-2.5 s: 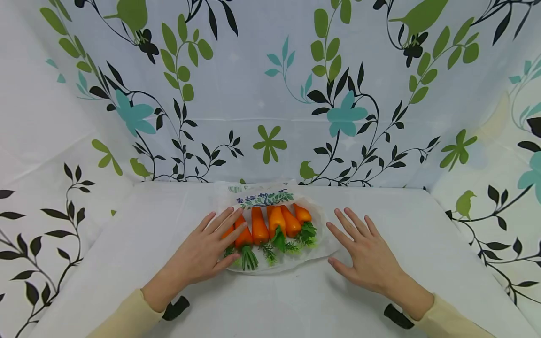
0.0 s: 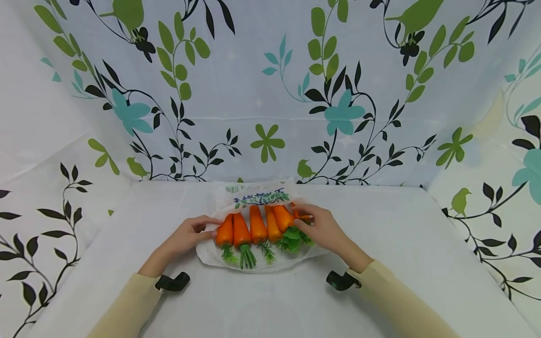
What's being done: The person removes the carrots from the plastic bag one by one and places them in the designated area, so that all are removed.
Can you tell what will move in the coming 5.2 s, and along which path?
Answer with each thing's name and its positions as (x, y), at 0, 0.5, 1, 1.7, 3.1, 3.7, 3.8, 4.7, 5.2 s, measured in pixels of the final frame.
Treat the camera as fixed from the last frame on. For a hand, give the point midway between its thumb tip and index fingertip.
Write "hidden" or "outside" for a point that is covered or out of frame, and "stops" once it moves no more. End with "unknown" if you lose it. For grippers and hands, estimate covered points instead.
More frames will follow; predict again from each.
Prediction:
orange carrot with broad green leaves: (283, 218) (284, 218) (285, 217) (285, 218) (291, 217) (302, 215) (306, 215) (329, 221) (340, 221)
right hand: (288, 215) (282, 213) (275, 216) (273, 220) (282, 219) (295, 222) (297, 223) (330, 234) (344, 232)

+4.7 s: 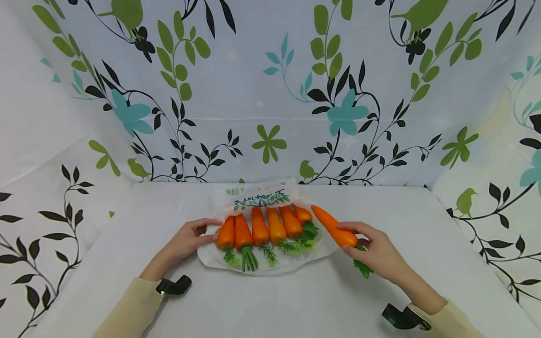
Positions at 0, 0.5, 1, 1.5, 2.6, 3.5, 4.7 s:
orange carrot with broad green leaves: (335, 228) (347, 226) (357, 222) (355, 221) (341, 218) stops
right hand: (334, 236) (347, 234) (356, 229) (352, 226) (336, 225) (339, 223) (344, 217)

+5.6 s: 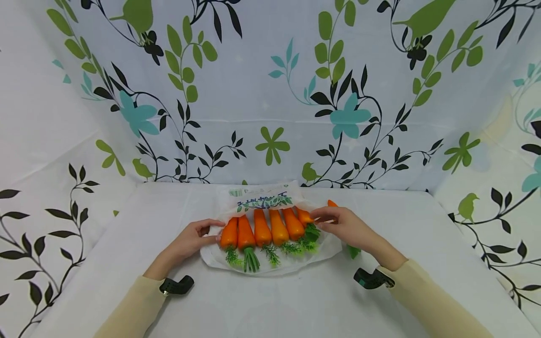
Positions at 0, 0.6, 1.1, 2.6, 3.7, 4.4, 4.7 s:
orange carrot with feathery leaves: (294, 225) (294, 225) (292, 226) (297, 225) (314, 228) (336, 227) (345, 225)
right hand: (309, 221) (294, 224) (288, 232) (294, 233) (317, 235) (341, 235) (350, 232)

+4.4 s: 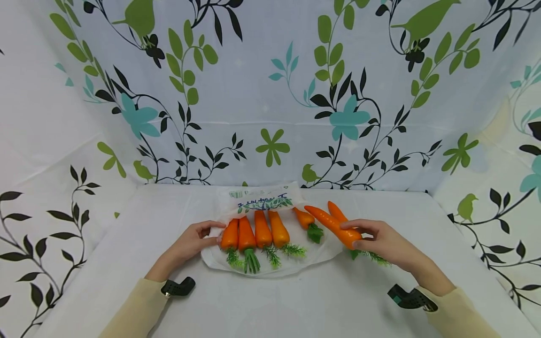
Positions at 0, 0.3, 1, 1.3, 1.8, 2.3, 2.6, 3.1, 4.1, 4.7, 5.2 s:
orange carrot with feathery leaves: (336, 228) (345, 225) (358, 221) (362, 222) (362, 224) (359, 223) (358, 222) stops
right hand: (341, 236) (350, 233) (361, 229) (363, 229) (363, 230) (358, 229) (356, 226) (354, 225) (360, 220) (337, 221) (310, 222)

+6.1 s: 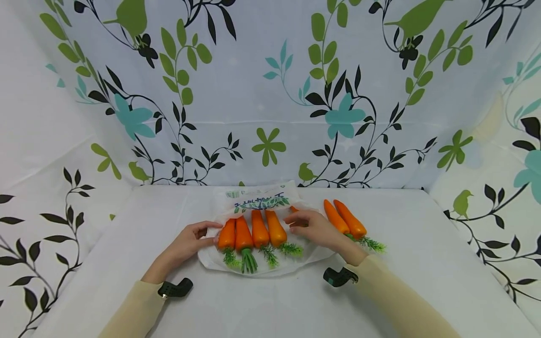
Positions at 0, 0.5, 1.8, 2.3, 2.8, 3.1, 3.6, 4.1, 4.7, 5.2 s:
yellow-orange carrot with feathery leaves: (276, 230) (276, 230) (275, 229) (277, 230) (279, 230) (280, 230) (279, 230) (285, 231) (301, 231) (317, 233)
right hand: (283, 225) (277, 227) (270, 230) (270, 233) (273, 232) (275, 232) (275, 233) (280, 232) (297, 234) (315, 238)

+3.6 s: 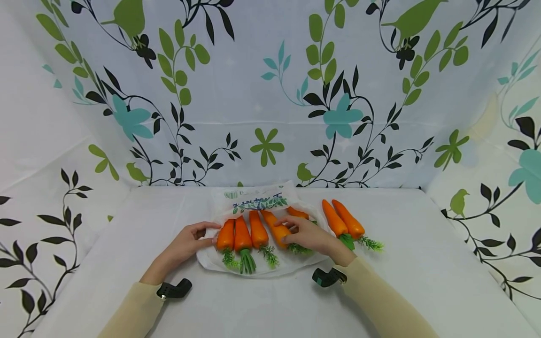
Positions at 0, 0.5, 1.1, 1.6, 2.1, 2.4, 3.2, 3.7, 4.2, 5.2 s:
yellow-orange carrot with feathery leaves: (278, 230) (283, 231) (300, 230) (315, 232) (332, 236) (342, 238) (365, 240) (378, 236) (387, 233) (372, 223)
right hand: (273, 233) (279, 232) (296, 234) (314, 238) (332, 241) (342, 242) (366, 244) (381, 239) (386, 236) (369, 226)

